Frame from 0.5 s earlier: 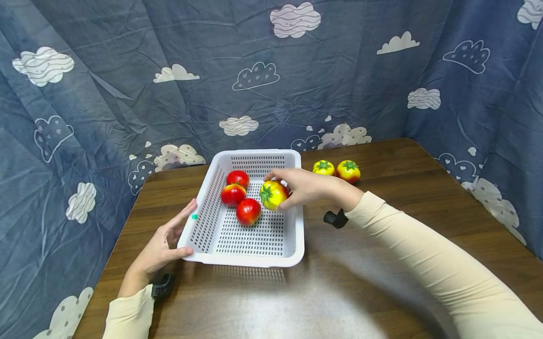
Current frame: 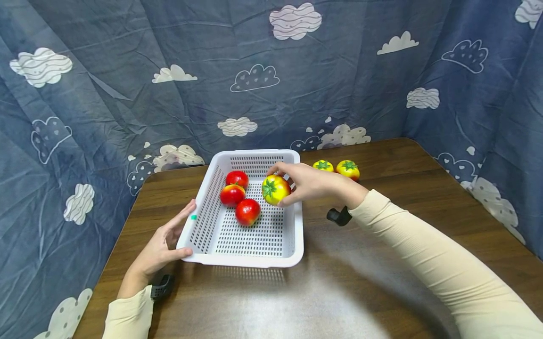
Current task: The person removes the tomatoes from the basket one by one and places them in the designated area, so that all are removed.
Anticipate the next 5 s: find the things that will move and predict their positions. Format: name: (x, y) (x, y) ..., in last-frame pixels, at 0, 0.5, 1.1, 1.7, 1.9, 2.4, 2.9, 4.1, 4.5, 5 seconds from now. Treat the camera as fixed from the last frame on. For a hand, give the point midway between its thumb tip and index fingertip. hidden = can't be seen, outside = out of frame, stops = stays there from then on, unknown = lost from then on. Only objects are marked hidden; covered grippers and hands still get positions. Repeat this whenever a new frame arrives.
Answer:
red and yellow tomato: (276, 190) (279, 188) (283, 186) (290, 182) (292, 181) (295, 179) (306, 175) (332, 166) (341, 164) (349, 162)
right hand: (281, 190) (285, 188) (290, 187) (296, 183) (298, 181) (302, 180) (313, 175) (340, 164) (348, 163) (356, 161)

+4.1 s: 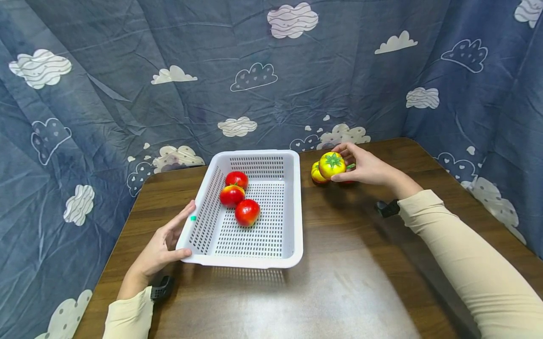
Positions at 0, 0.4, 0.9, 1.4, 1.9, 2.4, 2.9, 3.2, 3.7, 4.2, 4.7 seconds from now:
red and yellow tomato: (332, 166) (340, 164) (349, 162) (357, 160) (371, 161) (375, 164) (373, 169) stops
right hand: (340, 164) (347, 163) (355, 161) (364, 160) (378, 159) (383, 163) stops

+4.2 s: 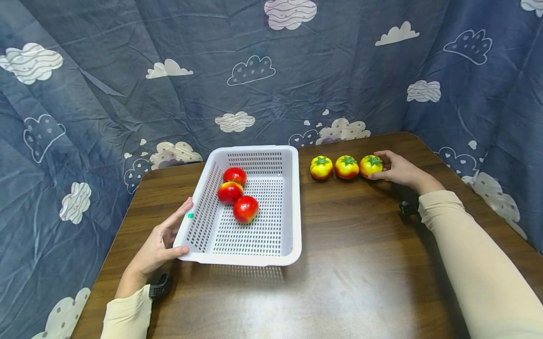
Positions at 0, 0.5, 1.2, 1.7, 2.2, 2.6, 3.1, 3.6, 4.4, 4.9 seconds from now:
right hand: (379, 165) (382, 163) (366, 147) (330, 152) (294, 166) (271, 180) (249, 195) (248, 205) (247, 212) (247, 214)

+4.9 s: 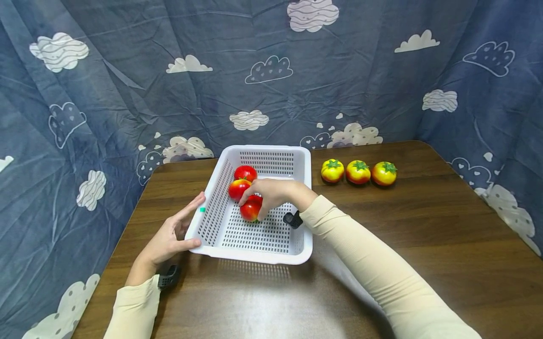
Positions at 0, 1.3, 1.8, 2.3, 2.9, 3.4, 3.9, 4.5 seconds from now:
red and yellow tomato: (252, 208) (250, 211) (247, 214) (248, 216) (246, 215) (246, 207) (269, 198) (281, 191)
right hand: (258, 212) (258, 213) (256, 213) (257, 216) (255, 214) (255, 204) (274, 196) (291, 188)

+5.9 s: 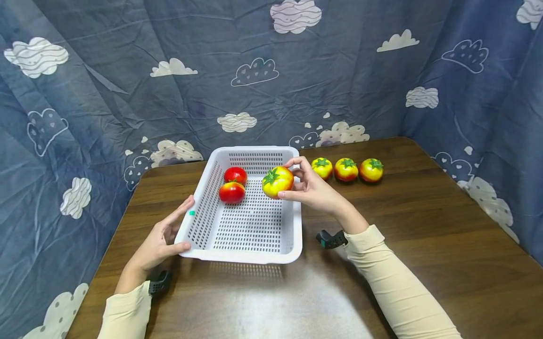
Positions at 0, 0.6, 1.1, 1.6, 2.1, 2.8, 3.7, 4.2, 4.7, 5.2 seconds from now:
red and yellow tomato: (277, 183) (290, 176) (308, 173) (318, 176) (327, 183) (327, 188) stops
right hand: (290, 181) (304, 175) (318, 172) (330, 175) (337, 181) (334, 186) stops

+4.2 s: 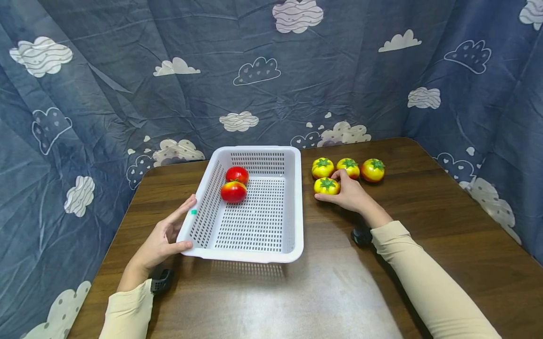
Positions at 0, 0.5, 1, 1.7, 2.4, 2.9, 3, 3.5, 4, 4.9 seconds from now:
right hand: (332, 186) (332, 185) (334, 187) (339, 173) (301, 156) (266, 162) (261, 163) (248, 172) (246, 177) (244, 183)

